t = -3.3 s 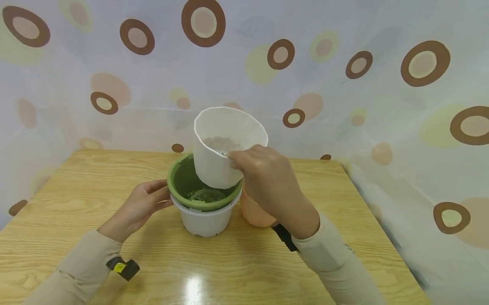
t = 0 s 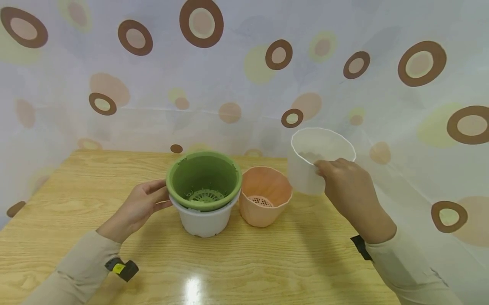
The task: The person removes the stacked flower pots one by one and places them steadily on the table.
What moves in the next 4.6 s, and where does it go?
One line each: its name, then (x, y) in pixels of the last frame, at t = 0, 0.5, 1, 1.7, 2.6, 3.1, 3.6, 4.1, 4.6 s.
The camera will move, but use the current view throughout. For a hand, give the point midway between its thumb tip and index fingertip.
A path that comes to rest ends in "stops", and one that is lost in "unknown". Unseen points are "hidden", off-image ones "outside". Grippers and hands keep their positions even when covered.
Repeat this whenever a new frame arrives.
small white faceted flower pot: (318, 160) (322, 166) (319, 176) (315, 190) (313, 195) stops
right hand: (320, 168) (324, 174) (321, 182) (316, 195) (315, 205) (314, 205) (315, 204) (310, 201) (305, 195)

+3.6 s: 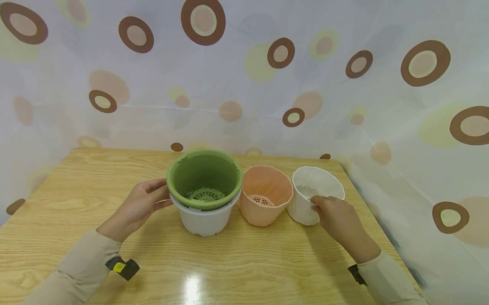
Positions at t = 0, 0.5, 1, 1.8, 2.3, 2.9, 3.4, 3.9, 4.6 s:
right hand: (316, 204) (311, 201) (306, 195) (291, 187) (279, 185) (265, 186) (252, 187) (245, 190) (229, 196)

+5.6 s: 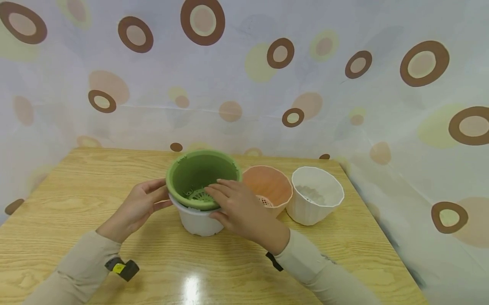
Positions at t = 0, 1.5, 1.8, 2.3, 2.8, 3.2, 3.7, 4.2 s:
right hand: (214, 201) (215, 213) (214, 213) (214, 212) (214, 212) (213, 209) (213, 208) (211, 205)

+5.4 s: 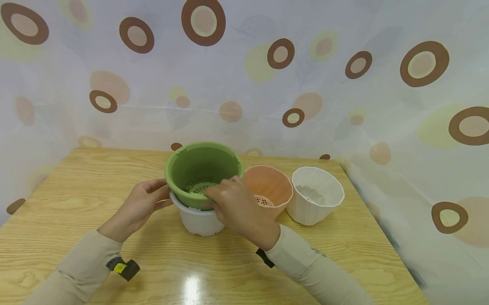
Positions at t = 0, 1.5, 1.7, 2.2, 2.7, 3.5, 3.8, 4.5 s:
green plastic flower pot: (204, 176) (204, 169) (205, 168) (207, 165) (209, 161) (209, 155) (209, 155) (222, 149)
right hand: (212, 202) (213, 192) (213, 189) (216, 184) (218, 181) (218, 176) (218, 175) (232, 168)

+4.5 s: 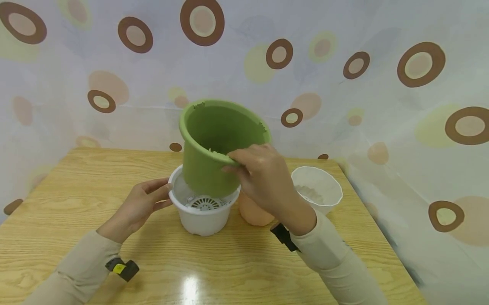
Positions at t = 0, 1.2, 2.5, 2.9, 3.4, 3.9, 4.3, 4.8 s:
green plastic flower pot: (222, 148) (278, 148) (344, 152) (366, 152) (383, 160) (391, 166) (382, 174) (371, 183)
right hand: (232, 168) (286, 166) (348, 164) (372, 162) (386, 165) (390, 170) (377, 177) (363, 186)

